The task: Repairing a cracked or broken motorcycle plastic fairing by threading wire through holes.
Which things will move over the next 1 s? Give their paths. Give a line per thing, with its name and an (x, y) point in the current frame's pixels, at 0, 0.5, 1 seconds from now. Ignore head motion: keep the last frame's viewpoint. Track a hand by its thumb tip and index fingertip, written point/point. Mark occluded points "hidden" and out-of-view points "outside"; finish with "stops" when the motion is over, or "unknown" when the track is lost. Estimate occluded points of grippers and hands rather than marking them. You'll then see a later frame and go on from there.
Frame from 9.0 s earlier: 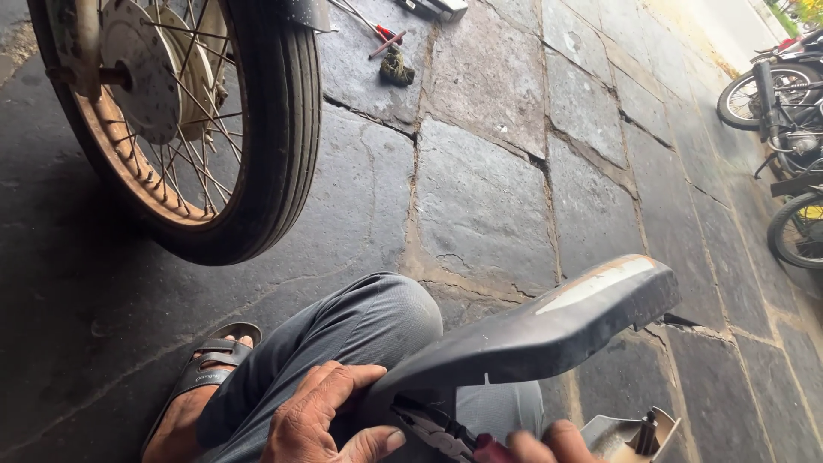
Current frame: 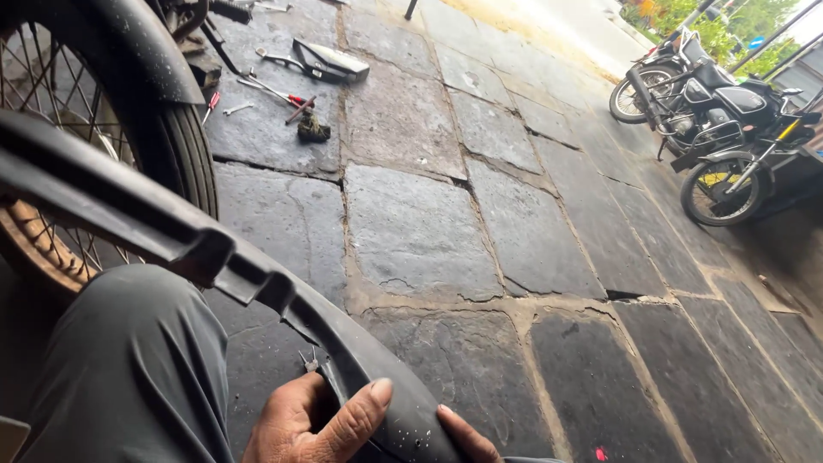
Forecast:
black plastic motorcycle fairing: (302, 315) (321, 282) (315, 296)
left hand: (382, 398)/(375, 388) (389, 414)/(380, 359) (372, 371)/(331, 305)

